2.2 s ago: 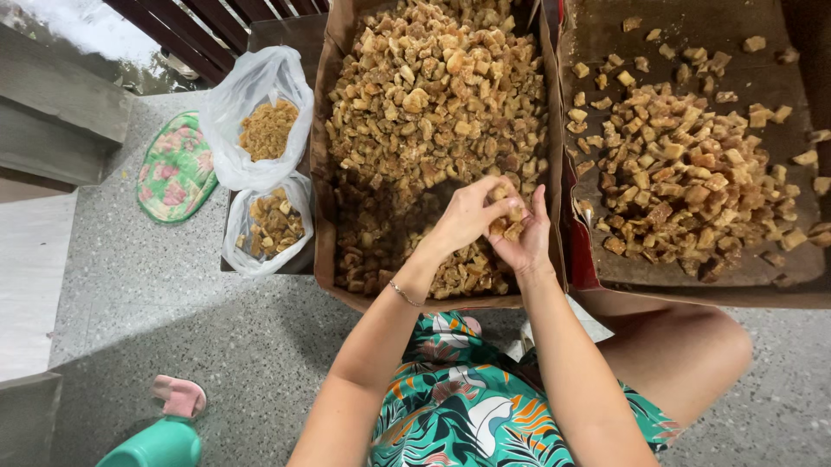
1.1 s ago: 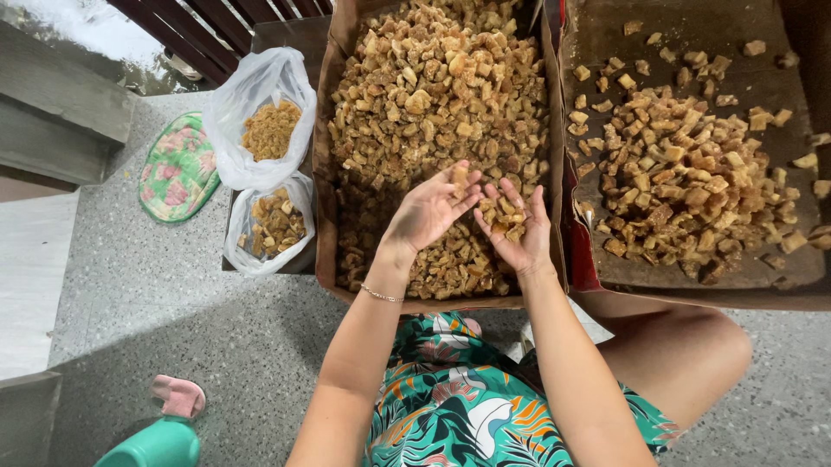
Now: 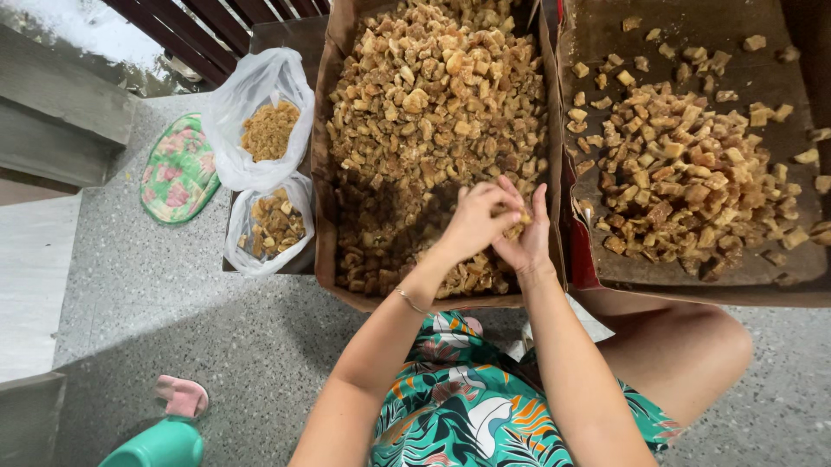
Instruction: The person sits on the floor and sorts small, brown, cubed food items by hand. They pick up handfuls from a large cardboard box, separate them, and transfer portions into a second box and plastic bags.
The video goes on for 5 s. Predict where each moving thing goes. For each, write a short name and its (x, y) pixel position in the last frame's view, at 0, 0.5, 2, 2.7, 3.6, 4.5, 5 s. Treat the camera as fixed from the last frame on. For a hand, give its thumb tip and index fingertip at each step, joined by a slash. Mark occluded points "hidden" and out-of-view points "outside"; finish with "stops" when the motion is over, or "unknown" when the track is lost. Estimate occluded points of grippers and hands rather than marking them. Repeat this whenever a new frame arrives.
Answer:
handful of brown food cubes: (515, 224) (499, 212) (502, 213) (491, 214) (505, 212) (511, 213) (504, 214)
left hand: (514, 220)/(512, 206) (301, 208)/(300, 203) (443, 257)/(436, 234) (468, 215)/(474, 192) (484, 199)/(487, 189) (494, 209)/(512, 180) (479, 195)/(504, 177)
right hand: (549, 187)/(499, 179) (539, 182)/(499, 176) (536, 182)/(510, 180) (530, 182)/(489, 177) (525, 189)/(499, 174) stops

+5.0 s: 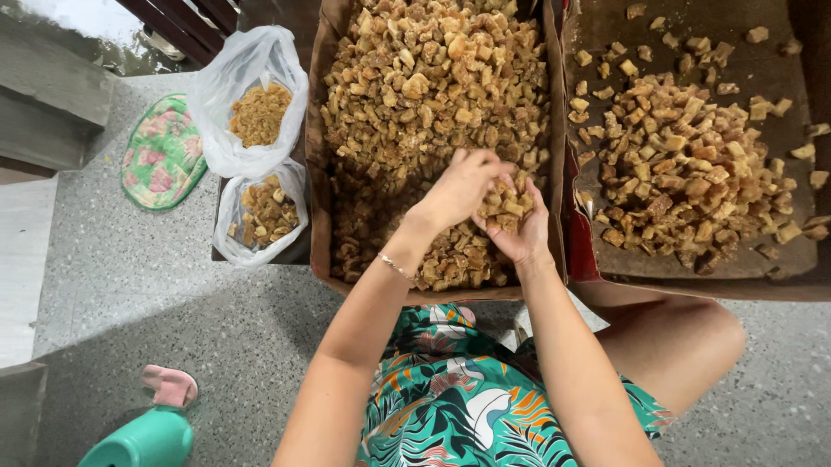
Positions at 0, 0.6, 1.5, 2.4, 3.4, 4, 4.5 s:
left hand: (484, 183)/(510, 166) (493, 185)/(497, 171) (459, 185)/(464, 170) (433, 204)/(435, 197) (390, 88)/(377, 83) (459, 221)/(438, 189) (406, 128)/(392, 105)
right hand: (529, 180)/(499, 169) (506, 185)/(492, 182) (542, 173)/(523, 169) (556, 142)/(548, 149) (438, 53)/(452, 52) (441, 184)/(450, 166) (515, 119)/(512, 112)

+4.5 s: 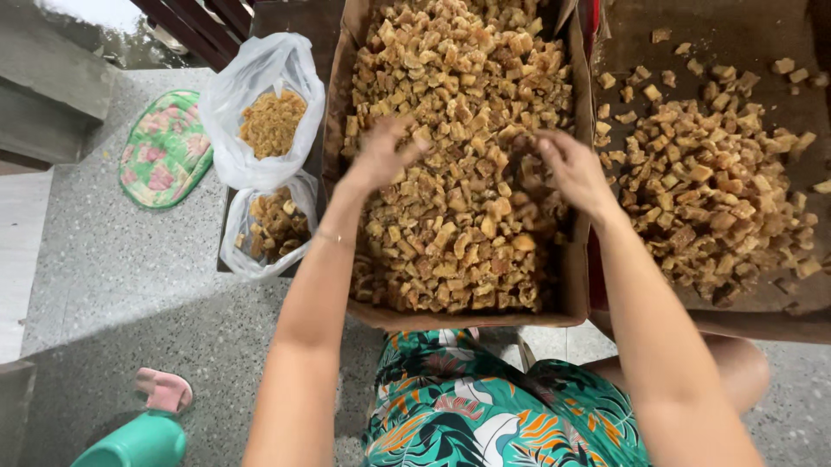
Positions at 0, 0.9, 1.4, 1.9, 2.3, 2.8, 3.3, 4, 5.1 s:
handful of brown food cubes: hidden hidden hidden (504, 214) (503, 222) (511, 223) (548, 219) (550, 233) (524, 231)
left hand: (428, 146)/(413, 119) (470, 237)/(460, 211) (488, 234)/(490, 220) (487, 216)/(492, 206) (484, 209)/(497, 207) (503, 216)/(501, 212) (529, 230)/(534, 214) (472, 218)/(476, 207) (475, 203)/(496, 190)
right hand: (541, 143)/(537, 133) (484, 200)/(477, 187) (550, 193)/(538, 182) (513, 220)/(510, 196) (511, 232)/(510, 213) (519, 225)/(511, 214) (574, 210)/(539, 200) (577, 205)/(554, 193) (539, 204)/(519, 195)

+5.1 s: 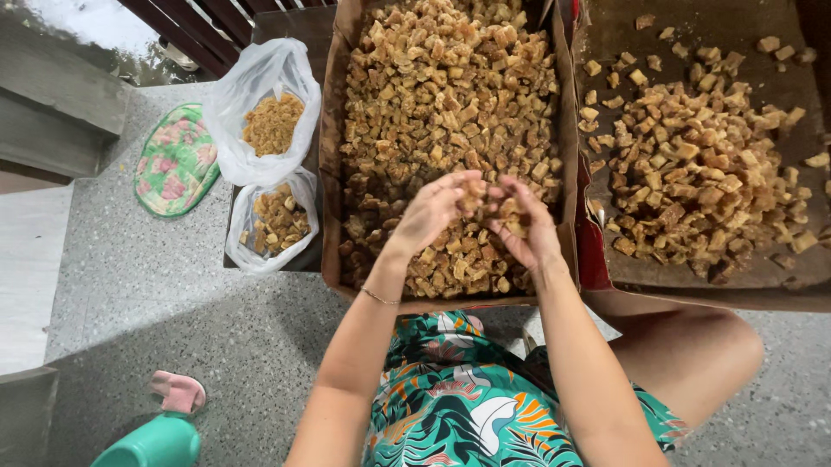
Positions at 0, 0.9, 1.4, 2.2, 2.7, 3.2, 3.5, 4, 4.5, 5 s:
handful of brown food cubes: (512, 215) (511, 225) (517, 215) (540, 208) (540, 214) (546, 212) (509, 219) (514, 219) (508, 225) (506, 224)
left hand: (461, 190)/(481, 177) (495, 215)/(500, 184) (490, 209)/(496, 189) (466, 185)/(476, 179) (493, 177)/(502, 160) (487, 212)/(492, 186) (472, 202)/(485, 183) (464, 188)/(479, 182) (491, 194)/(492, 195) (486, 193)/(490, 202)
right hand: (524, 188)/(505, 181) (511, 205)/(502, 195) (538, 191)/(513, 185) (576, 186)/(554, 174) (565, 190)/(547, 184) (575, 189)/(558, 182) (525, 195)/(510, 186) (525, 200)/(509, 186) (509, 204)/(501, 198) (513, 201)/(502, 200)

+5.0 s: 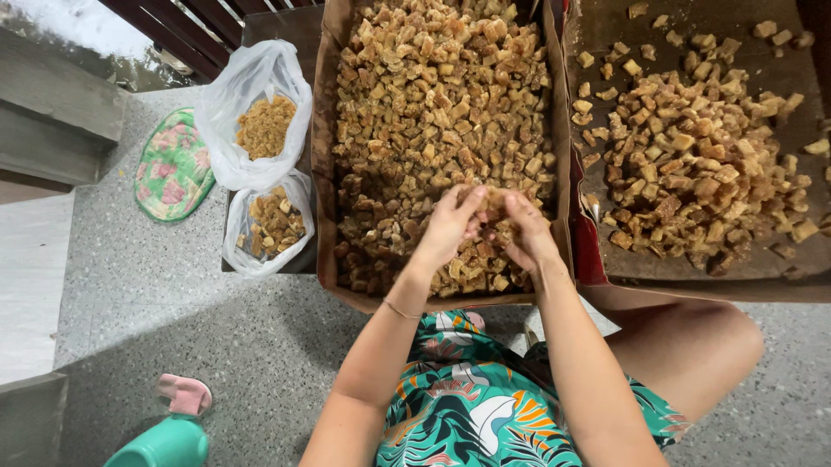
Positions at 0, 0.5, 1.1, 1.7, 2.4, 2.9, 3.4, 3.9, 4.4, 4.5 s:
handful of brown food cubes: (501, 221) (514, 220) (503, 219) (503, 217) (520, 217) (520, 208) (670, 146) hidden hidden hidden
left hand: (480, 190)/(484, 199) (470, 183)/(488, 199) (482, 186)/(491, 200) (483, 195)/(491, 183) (494, 218)/(536, 188) (465, 189)/(476, 153) (479, 246)/(450, 193) (471, 243)/(454, 202) (471, 220)/(465, 186) (478, 217)/(472, 176)
right hand: (507, 198)/(496, 197) (525, 195)/(509, 195) (511, 195)/(502, 199) (519, 190)/(496, 191) (548, 185)/(515, 179) (547, 185)/(526, 178) (727, 130)/(690, 124) (654, 123)/(636, 124) (533, 181)/(509, 172) (533, 181)/(507, 171)

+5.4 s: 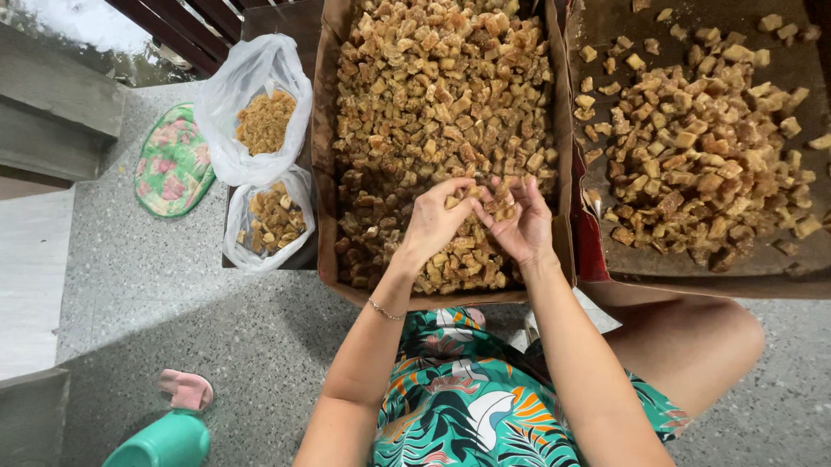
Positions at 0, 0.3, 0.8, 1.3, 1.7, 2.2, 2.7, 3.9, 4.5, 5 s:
handful of brown food cubes: (499, 201) (506, 206) (488, 220) (500, 206) (509, 207) (502, 210) (494, 212) (502, 215) (501, 210) (509, 215)
left hand: (471, 201)/(468, 183) (463, 199)/(459, 186) (480, 206)/(476, 192) (496, 204)/(488, 186) (445, 179)/(458, 168) (479, 181)/(492, 188) (462, 188)/(467, 178) (467, 188)/(464, 170) (456, 182)/(480, 173) (502, 229)/(515, 178)
right hand: (532, 179)/(512, 178) (519, 185)/(507, 175) (488, 198)/(480, 188) (533, 178)/(488, 174) (534, 178)/(497, 167) (526, 180)/(492, 172) (509, 189)/(486, 184) (520, 179)/(490, 173) (541, 179)/(499, 167) (532, 180)/(502, 174)

